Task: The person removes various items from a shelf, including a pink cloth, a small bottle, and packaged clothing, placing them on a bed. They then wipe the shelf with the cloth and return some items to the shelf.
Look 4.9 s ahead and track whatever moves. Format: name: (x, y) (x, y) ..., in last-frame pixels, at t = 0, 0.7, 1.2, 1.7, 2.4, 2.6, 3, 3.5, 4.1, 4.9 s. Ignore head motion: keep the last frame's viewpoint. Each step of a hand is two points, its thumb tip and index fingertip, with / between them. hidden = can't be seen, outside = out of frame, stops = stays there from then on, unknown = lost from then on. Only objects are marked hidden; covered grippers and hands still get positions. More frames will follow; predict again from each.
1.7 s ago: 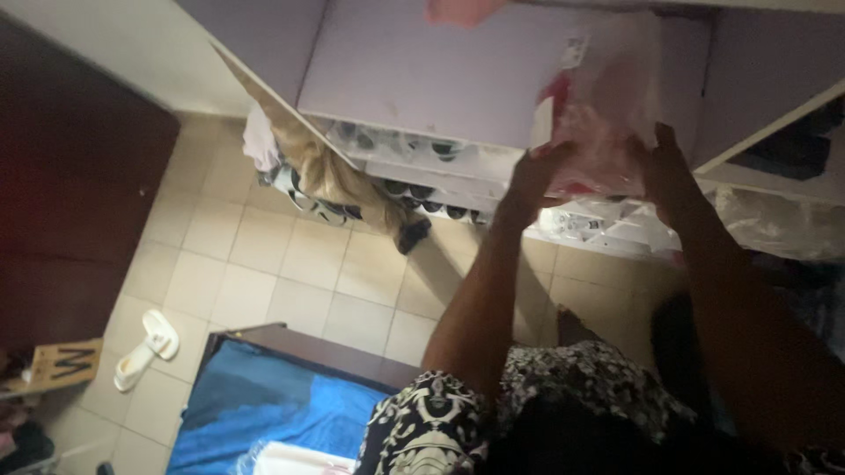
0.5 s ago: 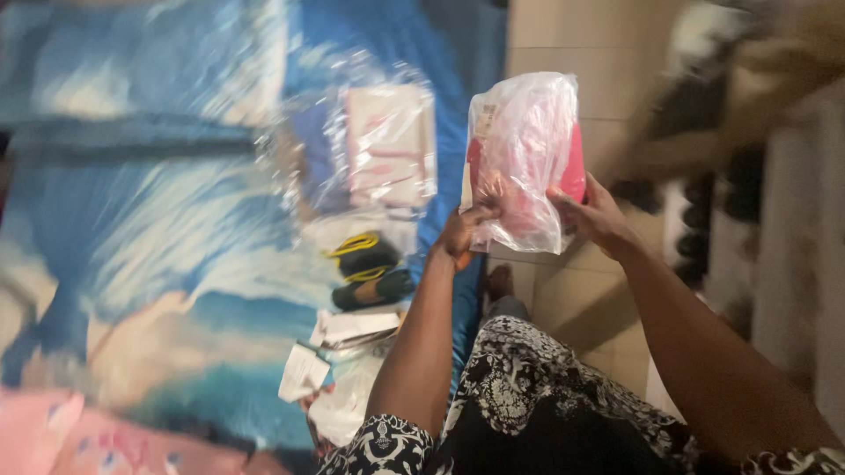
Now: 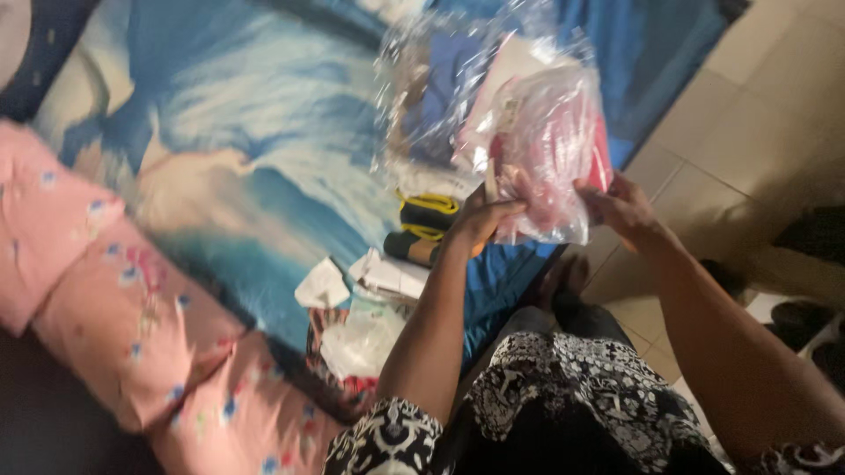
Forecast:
red item in translucent plastic bag: (548, 156) (559, 93) (546, 85) (581, 72) (574, 171) (574, 171) (574, 171) hidden hidden hidden
left hand: (521, 208)/(518, 191) (536, 137)/(521, 116) (540, 116)/(503, 96) (583, 105)/(561, 52) outside outside unknown
right hand: (580, 186)/(577, 174) (579, 128)/(584, 113) (569, 102)/(582, 93) (637, 108)/(686, 74) outside outside unknown

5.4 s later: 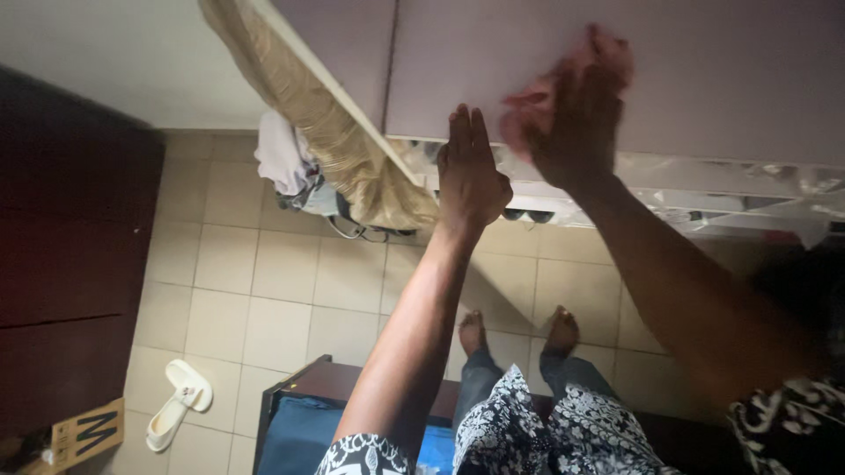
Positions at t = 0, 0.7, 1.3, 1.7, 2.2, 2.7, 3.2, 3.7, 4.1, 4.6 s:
pink cloth: (565, 95) (580, 73) outside outside outside outside outside outside outside outside
left hand: (491, 174)/(475, 113) (541, 153)/(532, 94) (770, 162)/(772, 92) (782, 141)/(798, 63) (783, 71)/outside (738, 27)/outside outside outside (467, 21)/outside (435, 47)/(376, 13)
right hand: (523, 122)/(567, 63) (545, 112)/(565, 65) (834, 118)/outside (828, 81)/outside outside outside outside outside outside outside

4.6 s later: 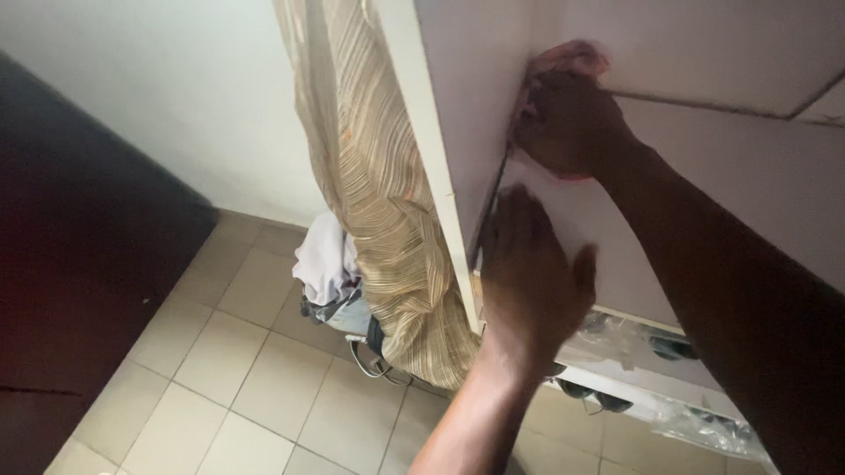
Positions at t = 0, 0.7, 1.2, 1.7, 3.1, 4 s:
pink cloth: (561, 82) (539, 72) (485, 253) (507, 158) (601, 141) hidden
left hand: (595, 245)/(527, 192) (567, 267)/(520, 215) (493, 268)/(473, 239) (472, 259)/(429, 208) (670, 169)/(664, 111) outside
right hand: (516, 126)/(529, 107) (507, 129)/(519, 79) (473, 303)/(464, 282) (449, 202)/(462, 176) (593, 210)/(605, 169) outside

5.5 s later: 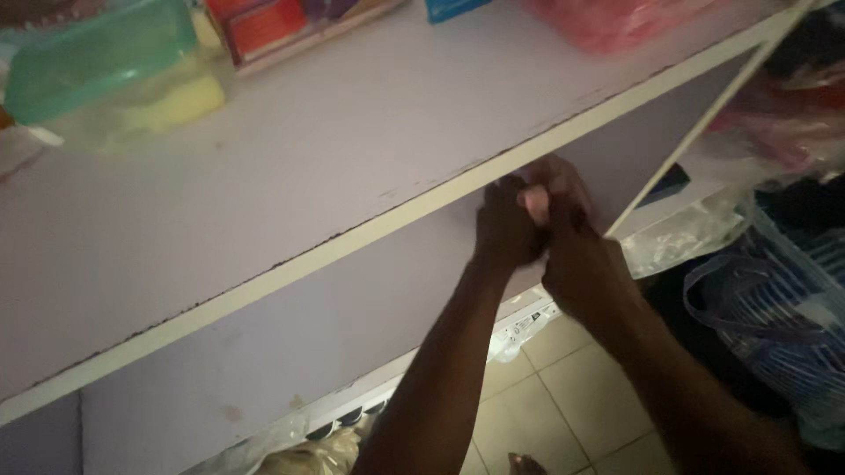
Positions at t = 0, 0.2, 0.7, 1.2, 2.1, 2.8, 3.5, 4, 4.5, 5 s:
pink cloth: (544, 195) (524, 209) (472, 244) (417, 280) (191, 457) outside outside hidden hidden hidden
left hand: (552, 220)/(527, 185) (512, 220)/(502, 201) (470, 306)/(438, 262) (421, 327)/(371, 285) (238, 467)/(178, 443) outside outside outside unknown
right hand: (556, 247)/(560, 214) (517, 226)/(514, 210) (477, 231)/(475, 211) (447, 313)/(426, 282) (252, 474)/(206, 451) outside outside unknown

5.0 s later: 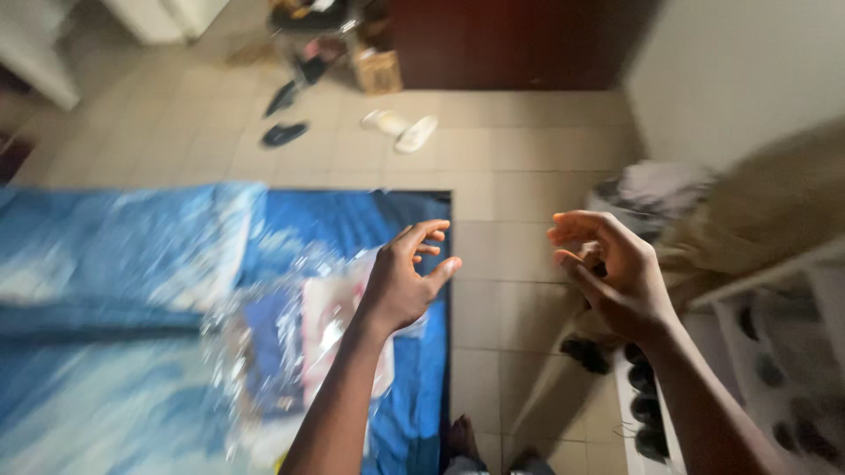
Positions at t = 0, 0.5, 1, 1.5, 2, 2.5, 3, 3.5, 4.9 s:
cream and pink handbag in clear plastic: (338, 330) (338, 330) (338, 330) (338, 330) (338, 330) (354, 274) (348, 280) (311, 279) (814, 283)
left hand: (459, 262)/(448, 224) (336, 324)/(321, 306) (353, 350)/(333, 339) (347, 356)/(333, 347) (364, 343)/(355, 336) (362, 346)/(352, 341) (373, 333)/(327, 325) (315, 291)/(314, 283) (718, 279)/(688, 227)
right hand: (561, 256)/(561, 220) (409, 274)/(400, 261) (359, 308)/(350, 304) (346, 303)/(339, 300) (367, 304)/(331, 300) (376, 308)/(353, 304) (376, 294)/(361, 288) (318, 260)/(285, 240) (833, 277)/outside

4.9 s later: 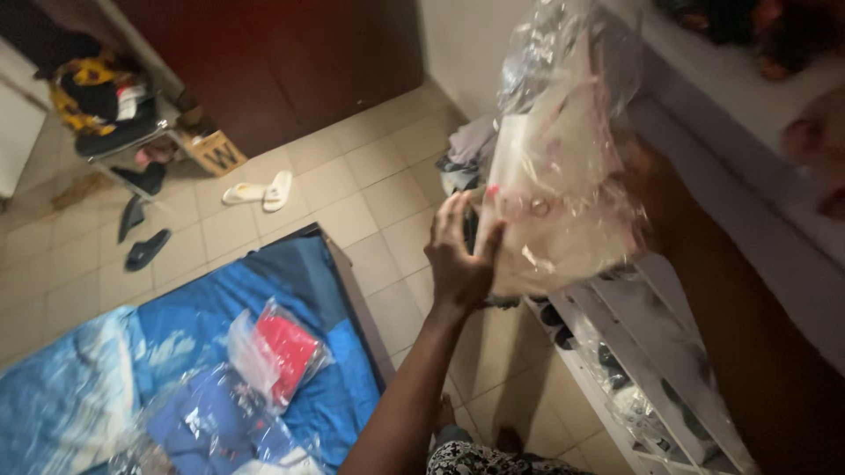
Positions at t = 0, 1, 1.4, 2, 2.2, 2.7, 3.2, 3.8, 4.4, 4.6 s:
cream and pink handbag in clear plastic: (557, 185) (628, 206) (647, 221) (674, 151) (646, 153) (606, 94) (595, 98) (604, 96) (617, 81) (617, 81)
left hand: (507, 221)/(464, 189) (563, 226)/(567, 231) (589, 206)/(594, 218) (608, 185)/(590, 180) (616, 202)/(585, 142) (592, 155)/(579, 155) (589, 153)/(579, 144) (586, 157)/(562, 123) (571, 139)/(530, 116) (545, 159)/(504, 135)
right hand: (584, 168)/(585, 136) (690, 244)/(699, 221) (682, 251)/(721, 226) (713, 172)/(756, 152) (687, 144)/(712, 143) (629, 78)/(656, 68) (600, 102)/(635, 81) (627, 106)/(648, 91) (608, 93)/(614, 83) (579, 117)/(580, 106)

